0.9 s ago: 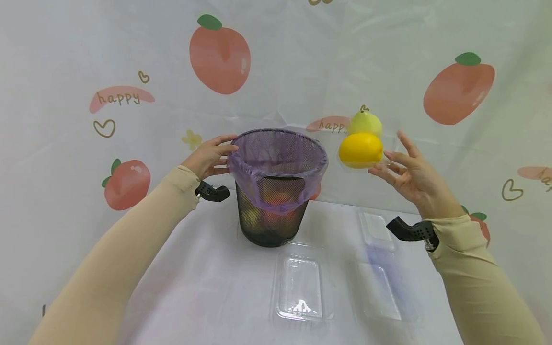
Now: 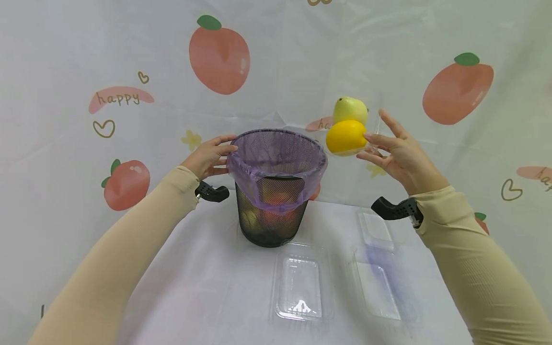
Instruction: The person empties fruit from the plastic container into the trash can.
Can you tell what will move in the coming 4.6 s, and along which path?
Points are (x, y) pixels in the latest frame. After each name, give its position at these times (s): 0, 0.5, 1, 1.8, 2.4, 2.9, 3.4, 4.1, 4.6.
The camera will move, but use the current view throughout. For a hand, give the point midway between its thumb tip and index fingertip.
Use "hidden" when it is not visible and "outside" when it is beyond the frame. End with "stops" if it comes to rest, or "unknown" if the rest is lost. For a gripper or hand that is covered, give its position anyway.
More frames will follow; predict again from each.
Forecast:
clear plastic container: (355, 129) (351, 122) (344, 117) (337, 112) (331, 110) (328, 105) (338, 113) (357, 127) (367, 151)
yellow lemon: (347, 137) (342, 134) (336, 134) (331, 133) (328, 135) (275, 187) stops
pale green pear: (350, 111) (345, 107) (337, 107) (330, 106) (325, 106) (314, 136) hidden hidden hidden
right hand: (372, 120) (363, 114) (352, 114) (344, 114) (340, 115) (341, 112) (356, 109) (384, 128) (391, 156)

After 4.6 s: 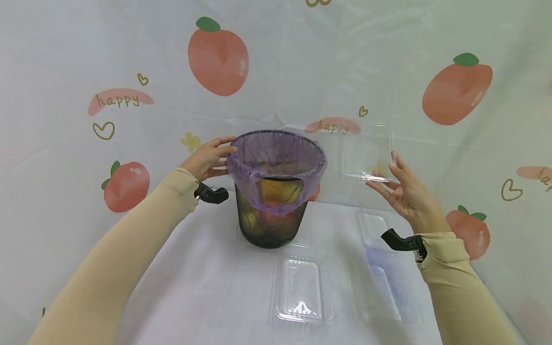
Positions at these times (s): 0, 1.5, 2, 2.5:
clear plastic container: (366, 152) (327, 221) (321, 224) (321, 224)
right hand: (390, 157) (345, 212) stops

